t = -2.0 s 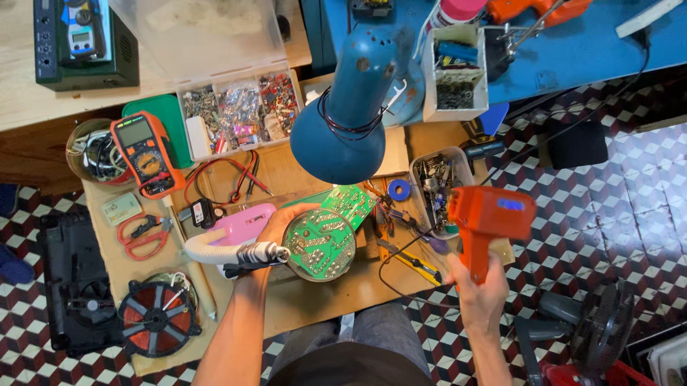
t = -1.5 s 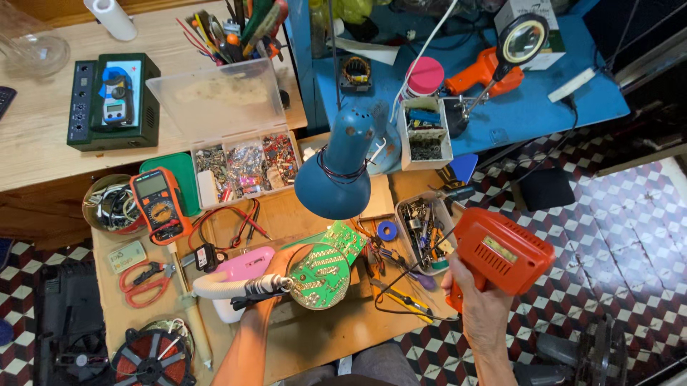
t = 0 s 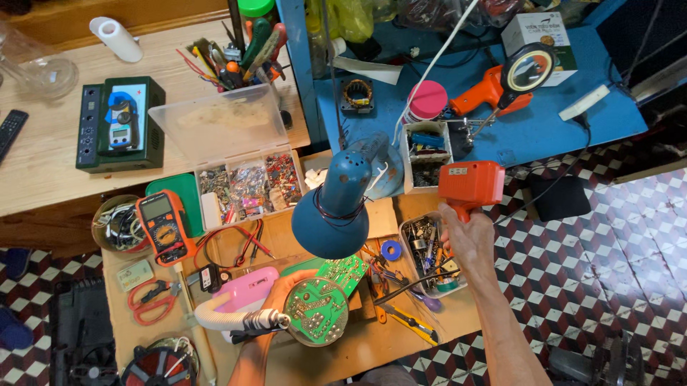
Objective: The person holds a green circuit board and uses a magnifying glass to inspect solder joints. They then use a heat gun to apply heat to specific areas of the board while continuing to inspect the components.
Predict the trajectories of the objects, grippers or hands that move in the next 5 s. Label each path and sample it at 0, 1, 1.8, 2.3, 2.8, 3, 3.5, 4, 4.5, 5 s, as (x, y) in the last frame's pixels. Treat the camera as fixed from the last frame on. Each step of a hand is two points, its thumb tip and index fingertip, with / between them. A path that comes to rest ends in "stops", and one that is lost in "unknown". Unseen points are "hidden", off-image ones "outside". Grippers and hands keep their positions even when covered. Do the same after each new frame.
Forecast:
green circuit board: (325, 292) (331, 282) (328, 281) (325, 281) (331, 292) (333, 293) (325, 304) (325, 307) (336, 300) (328, 298)
orange soldering gun: (470, 187) (499, 289) (495, 334) (485, 346) (470, 313) (447, 296) (423, 280) (419, 278) (448, 272) (480, 281)
left hand: (309, 291)/(321, 272) (314, 283)/(319, 271) (303, 287)/(317, 264) (298, 284)/(318, 261) (312, 288)/(319, 276) (311, 291)/(316, 285) (306, 298)/(312, 290) (307, 299)/(314, 290) (312, 298)/(317, 288) (302, 310)/(318, 284)
right hand: (442, 207)/(445, 220) (457, 300)/(453, 299) (460, 344)/(449, 330) (466, 357)/(458, 360) (417, 342)/(418, 328) (389, 331)/(392, 316) (378, 325)/(381, 316) (378, 326)/(380, 310) (410, 319)/(412, 314) (448, 308)/(443, 310)

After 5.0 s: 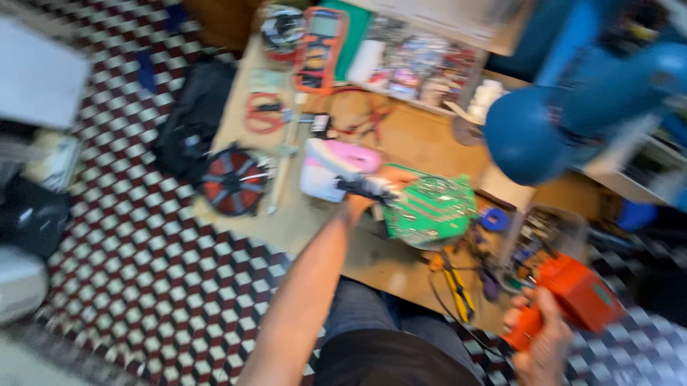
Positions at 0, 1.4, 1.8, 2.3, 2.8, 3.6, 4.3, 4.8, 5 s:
green circuit board: (432, 209) (469, 213) (449, 211) (452, 209) (442, 213) (442, 227) (462, 251) (447, 220) (447, 216)
orange soldering gun: (572, 295) outside (637, 363) (549, 252) (542, 255) stops
left hand: (402, 203)/(428, 192) (438, 208)/(461, 188) (439, 200)/(441, 187) (436, 190)/(441, 187) (429, 201)/(439, 192) (429, 219)/(435, 216) (448, 241)/(460, 234) (423, 211)/(425, 212) (419, 204)/(427, 209)
right hand: (544, 296)/(530, 294) outside (625, 362)/(603, 357) (555, 262)/(533, 267) (520, 270)/(508, 262) (461, 240)/(460, 233) (477, 250)/(482, 245) (461, 223)/(468, 217) (462, 218)/(468, 213)

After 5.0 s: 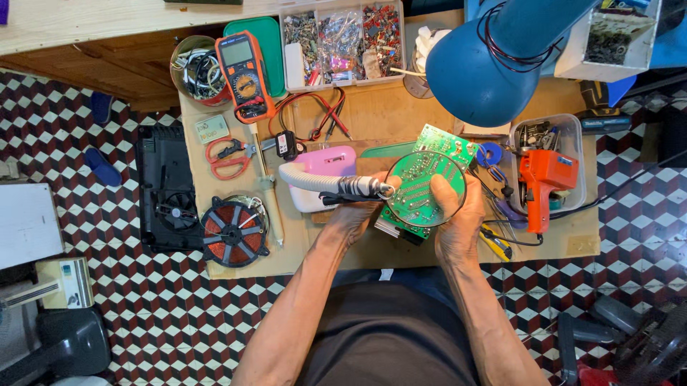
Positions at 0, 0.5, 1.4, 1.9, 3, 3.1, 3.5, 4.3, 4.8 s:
left hand: (396, 182)/(408, 181) (402, 177)/(412, 167) (406, 171)/(411, 162) (411, 176)/(414, 159) (402, 170)/(407, 160) (403, 170)/(407, 159) (404, 173)/(407, 158) (401, 176)/(403, 166) (399, 176)/(405, 166)
right hand: (439, 180)/(446, 171) (443, 178)/(447, 174) (444, 173)/(447, 172) (447, 175)/(451, 175) (443, 170)/(445, 172) (444, 170)/(445, 171) (443, 169)/(445, 169) (433, 175)/(431, 170) (446, 194)/(451, 189)

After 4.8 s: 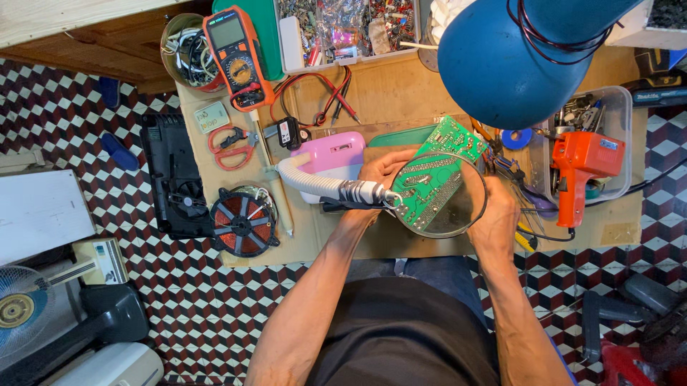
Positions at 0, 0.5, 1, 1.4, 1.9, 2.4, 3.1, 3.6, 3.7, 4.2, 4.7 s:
green circuit board: (435, 175) (431, 179) (438, 175) (444, 174) (447, 176) (445, 175) (444, 174) (439, 172) (440, 172) (419, 171) (423, 173)
short white wire: hidden hidden hidden hidden hidden hidden hidden (519, 234) (519, 244) (503, 238) (504, 203)
left hand: (412, 164)/(419, 151) (406, 169)/(421, 154) (427, 160)/(431, 151) (431, 161)/(430, 154) (437, 165)/(435, 152) (433, 161)/(431, 152) (429, 157)/(431, 152) (424, 154)/(430, 146) (426, 153)/(432, 147) (379, 184)/(399, 148) (396, 167)/(405, 148)
right hand: (466, 188)/(472, 179) (552, 230)/(543, 221) (503, 224)/(501, 214) (559, 234)/(565, 230) (542, 227)/(555, 224) (543, 215)/(556, 215) (541, 229)/(542, 227) (522, 235)/(515, 240) (525, 243)/(512, 239) (484, 267)/(478, 266) (490, 248)/(486, 239)

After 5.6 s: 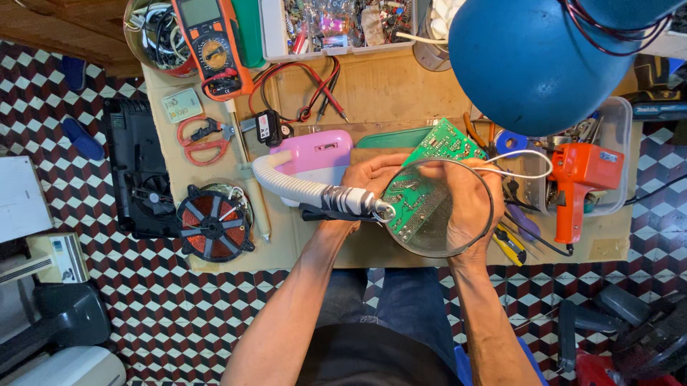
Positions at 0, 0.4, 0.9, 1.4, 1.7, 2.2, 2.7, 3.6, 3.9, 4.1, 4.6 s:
short white wire: (526, 164) (515, 157) (509, 152) stops
right hand: (453, 168)/(446, 166) (437, 162)/(429, 167) (432, 161)/(426, 165) (433, 160)/(426, 163) (434, 161)/(428, 162) (434, 159)/(429, 164) (433, 159)/(425, 165) stops

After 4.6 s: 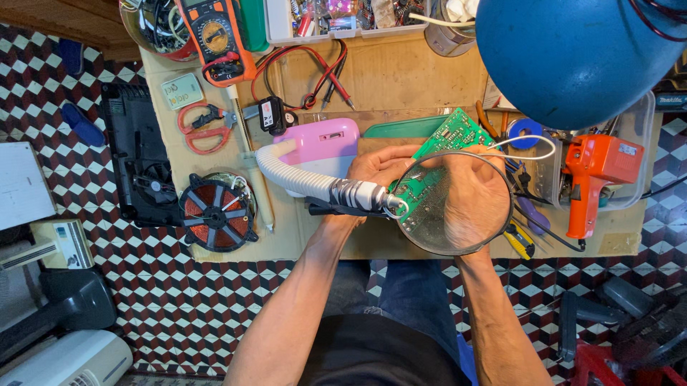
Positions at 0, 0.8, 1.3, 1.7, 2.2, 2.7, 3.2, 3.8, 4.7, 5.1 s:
right hand: (446, 152)/(435, 162) (444, 153)/(431, 161) (442, 156)/(428, 162) (447, 152)/(433, 163) (451, 152)/(439, 159) (446, 152)/(435, 156) (456, 148)/(444, 154) (450, 146)/(442, 151) (447, 154)/(427, 160) (457, 146)/(446, 154)

